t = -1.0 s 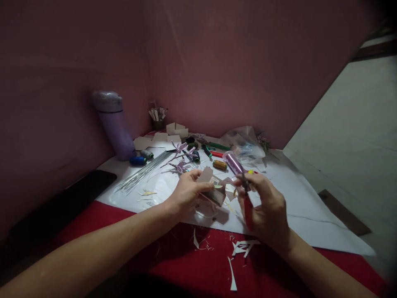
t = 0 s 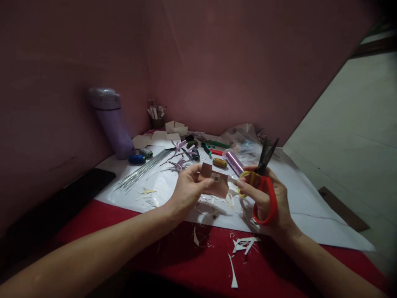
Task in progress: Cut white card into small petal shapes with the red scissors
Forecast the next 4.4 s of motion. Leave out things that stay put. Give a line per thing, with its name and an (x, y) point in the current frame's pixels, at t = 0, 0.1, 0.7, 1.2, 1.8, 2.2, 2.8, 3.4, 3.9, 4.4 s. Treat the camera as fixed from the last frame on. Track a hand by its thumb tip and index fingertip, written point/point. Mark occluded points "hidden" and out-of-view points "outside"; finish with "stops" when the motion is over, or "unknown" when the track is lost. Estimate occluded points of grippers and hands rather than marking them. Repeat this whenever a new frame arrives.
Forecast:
red-handled scissors: (261, 180) (265, 179) (265, 181) (261, 185) (249, 191) (240, 193) (247, 187) (251, 188) (244, 204) (247, 188)
white card piece: (215, 181) (221, 179) (228, 193) (226, 202) (222, 203) (219, 204) (217, 207) (220, 211) (218, 209) (220, 208)
small white petal template: (216, 177) hidden hidden hidden (224, 187) (226, 185) (221, 187) stops
left hand: (219, 181)/(215, 175) (216, 181)/(215, 179) (213, 200)/(238, 191) (226, 194)/(226, 188) (229, 192)/(224, 187) (227, 186)/(223, 191) (223, 186)/(219, 192) (226, 193)/(222, 195) (225, 188)/(221, 192) (226, 188)/(222, 190)
right hand: (237, 181)/(245, 171) (240, 180)/(248, 170) (242, 178)/(250, 172) (236, 184)/(244, 175) (229, 190)/(236, 179) (225, 192)/(231, 180) (227, 190)/(231, 177) (229, 188)/(235, 175) (229, 195)/(231, 181) (227, 190)/(231, 180)

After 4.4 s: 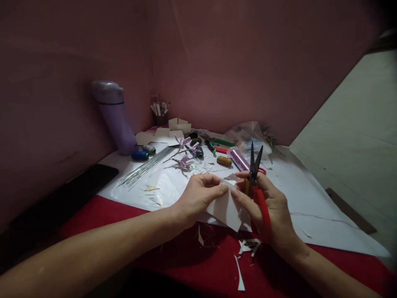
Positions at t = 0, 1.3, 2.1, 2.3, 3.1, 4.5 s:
red-handled scissors: (255, 187) (259, 187) (261, 188) (259, 188) (264, 188) (260, 189)
right hand: (233, 188)/(238, 178) (234, 191)/(240, 177) (238, 191)/(242, 176) (236, 188)/(241, 176) (238, 189)/(244, 176) (238, 195)/(240, 176)

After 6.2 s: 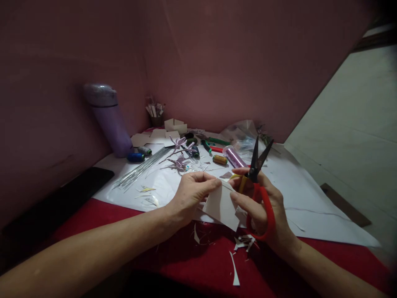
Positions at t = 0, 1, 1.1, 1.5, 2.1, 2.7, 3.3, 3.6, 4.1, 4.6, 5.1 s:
red-handled scissors: (255, 185) (257, 185) (257, 185) (257, 185) (255, 185) (259, 187) (257, 188) (257, 189) (238, 190) (236, 197) (235, 198)
white card piece: (221, 204) (223, 204) (222, 204) (222, 204) (219, 204) (220, 202) (219, 202) (219, 202) (206, 193) (204, 189) (204, 190)
left hand: (223, 180)/(217, 186) (228, 183)/(219, 186) (227, 183)/(219, 188) (228, 183)/(220, 187) (225, 183)/(216, 185) (230, 185)/(224, 182) (230, 183)/(225, 184) (230, 182)/(224, 184) (218, 172)/(212, 174) (215, 166)/(209, 172) (214, 166)/(209, 170)
right hand: (234, 193)/(237, 174) (232, 188)/(240, 173) (232, 187)/(239, 173) (232, 188)/(239, 173) (232, 185)/(236, 174) (231, 185)/(241, 174) (230, 186)/(240, 175) (230, 187)/(239, 176) (227, 190)/(220, 184) (227, 196)/(215, 196) (226, 198)/(215, 198)

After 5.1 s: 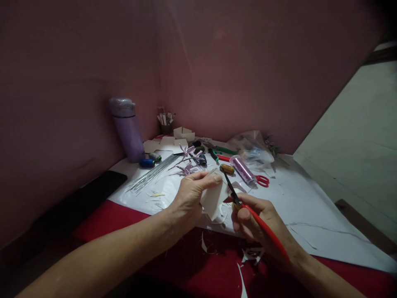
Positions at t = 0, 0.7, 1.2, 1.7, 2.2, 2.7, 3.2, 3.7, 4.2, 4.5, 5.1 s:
white card piece: (214, 198) (213, 199) (213, 200) (212, 200) (209, 199) (209, 198) (206, 198) (205, 197) (202, 197) (200, 197) (195, 198)
right hand: (236, 207)/(224, 207) (236, 207)/(227, 212) (234, 208)/(225, 213) (232, 207)/(225, 210) (231, 209)/(223, 206) (231, 207)/(223, 208) (230, 208)/(225, 213) (229, 209)/(225, 215) (227, 212)/(226, 217) (227, 214)/(226, 218) (227, 219)/(229, 231)

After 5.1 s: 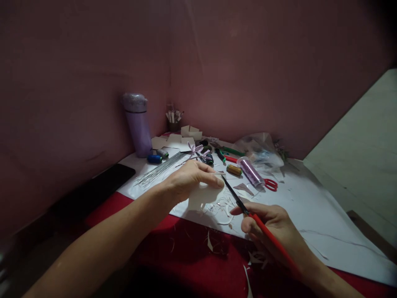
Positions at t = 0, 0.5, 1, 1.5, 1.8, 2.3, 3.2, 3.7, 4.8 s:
red-handled scissors: (250, 215) (249, 216) (248, 218) (249, 217) (264, 200) (265, 202) (262, 205) (268, 203) (279, 198)
white card piece: (203, 195) (201, 195) (202, 196) (204, 200) (209, 205) (218, 216) (217, 220) (221, 214) (230, 192)
left hand: (224, 185)/(218, 184) (223, 186)/(218, 184) (223, 187)/(217, 186) (226, 192)/(219, 190) (233, 198)/(225, 195) (238, 210)/(234, 207) (238, 215)/(236, 213) (241, 210)/(236, 198) (232, 174)/(226, 169)
right hand: (235, 218)/(236, 230) (234, 218)/(232, 224) (235, 225)/(235, 224) (238, 216)/(237, 229) (243, 200)/(244, 194) (242, 202)/(241, 193) (240, 209)/(240, 198) (243, 202)/(246, 194) (248, 196)/(255, 187)

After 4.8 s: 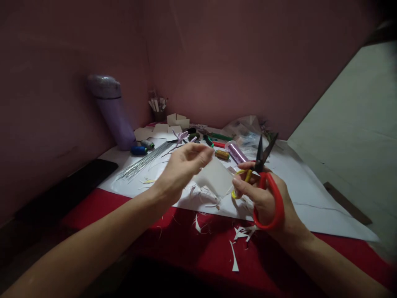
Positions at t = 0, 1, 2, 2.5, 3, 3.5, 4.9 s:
white card piece: (215, 176) (217, 163) (224, 170) (230, 165) (226, 168) (225, 169) (230, 167)
left hand: (215, 158)/(210, 154) (230, 179)/(229, 187) (232, 189)/(228, 193) (236, 185)/(231, 189) (226, 180)/(222, 186) (225, 180)/(223, 188) (230, 181)/(223, 187)
right hand: (233, 178)/(240, 169) (242, 166)/(241, 166) (231, 184)/(234, 181) (234, 177)/(238, 173) (231, 176)/(232, 177) (230, 177)/(232, 177) (229, 181)/(238, 191)

